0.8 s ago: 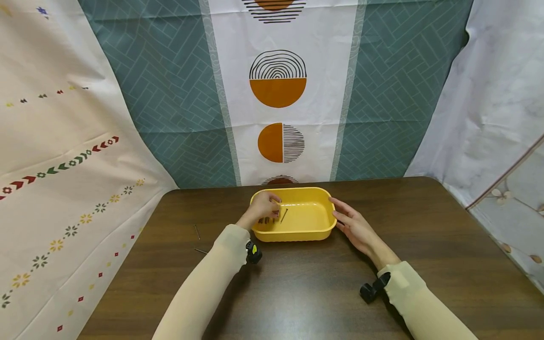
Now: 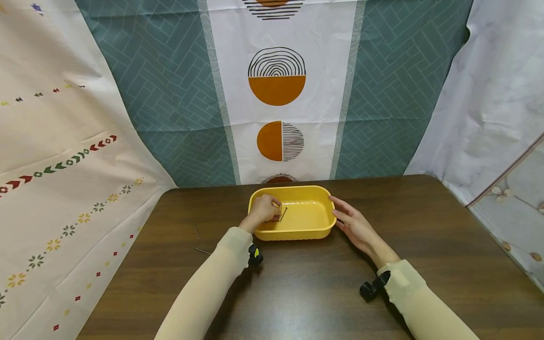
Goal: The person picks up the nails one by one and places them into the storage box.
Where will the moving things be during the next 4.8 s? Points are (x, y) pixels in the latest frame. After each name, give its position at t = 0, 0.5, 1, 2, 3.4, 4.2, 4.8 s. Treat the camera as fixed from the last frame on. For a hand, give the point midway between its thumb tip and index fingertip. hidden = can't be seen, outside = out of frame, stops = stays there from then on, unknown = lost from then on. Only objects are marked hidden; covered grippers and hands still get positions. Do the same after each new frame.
left hand: (279, 209) (278, 209) (278, 199) (228, 193) (193, 207) (186, 218) (191, 224)

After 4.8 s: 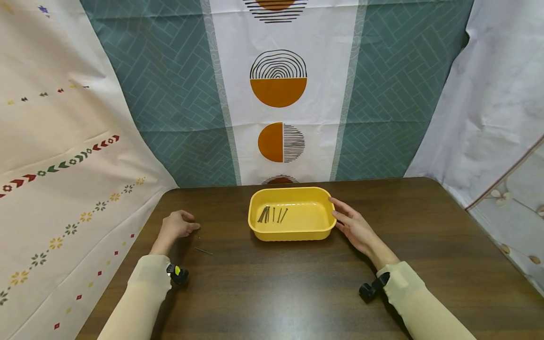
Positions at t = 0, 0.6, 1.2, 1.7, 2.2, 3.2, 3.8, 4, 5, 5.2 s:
dark metal nail: (197, 233) (200, 232) (206, 225) (214, 220) (225, 214) (233, 207) (244, 204) (250, 202) (267, 203) (270, 204)
left hand: (192, 224) (198, 225) (205, 219) (214, 214) (224, 208) (232, 201) (243, 198) (248, 196) (266, 196) (269, 198)

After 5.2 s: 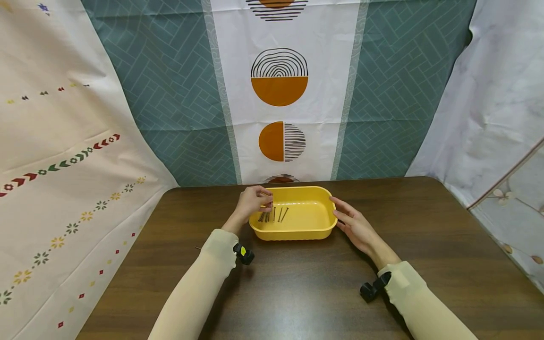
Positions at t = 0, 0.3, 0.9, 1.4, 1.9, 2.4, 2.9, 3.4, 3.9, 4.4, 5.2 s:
dark metal nail: (271, 203) (275, 205) (277, 211) stops
left hand: (270, 197) (275, 199) (278, 202) (278, 205) (278, 204) (274, 191) (250, 187) (226, 191) (218, 212) (213, 225) (205, 245)

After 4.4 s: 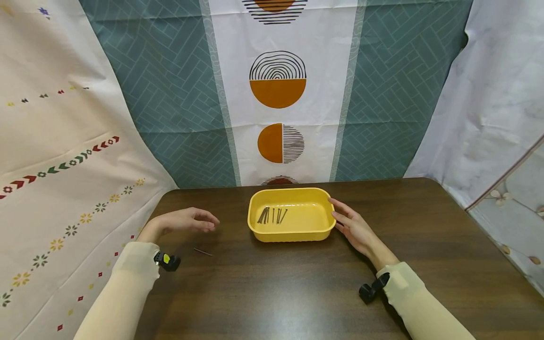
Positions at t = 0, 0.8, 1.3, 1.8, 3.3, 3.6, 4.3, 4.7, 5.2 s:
dark metal nail: (202, 251) (202, 251) (204, 252) (206, 249) (217, 227) (220, 224) (236, 211) (245, 206) (256, 202)
left hand: (211, 226) (204, 247) (203, 252) (204, 251) (215, 224) (218, 223) (234, 210) (243, 205) (254, 199)

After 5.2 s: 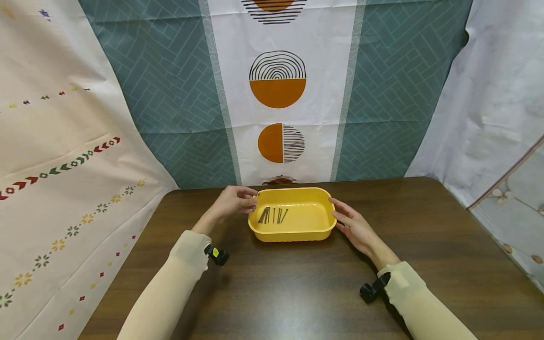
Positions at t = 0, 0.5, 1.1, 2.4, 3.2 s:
dark metal nail: (256, 202) (268, 201) (282, 202) (285, 214) (284, 216)
left hand: (254, 199) (267, 197) (281, 198) (287, 212) (285, 206)

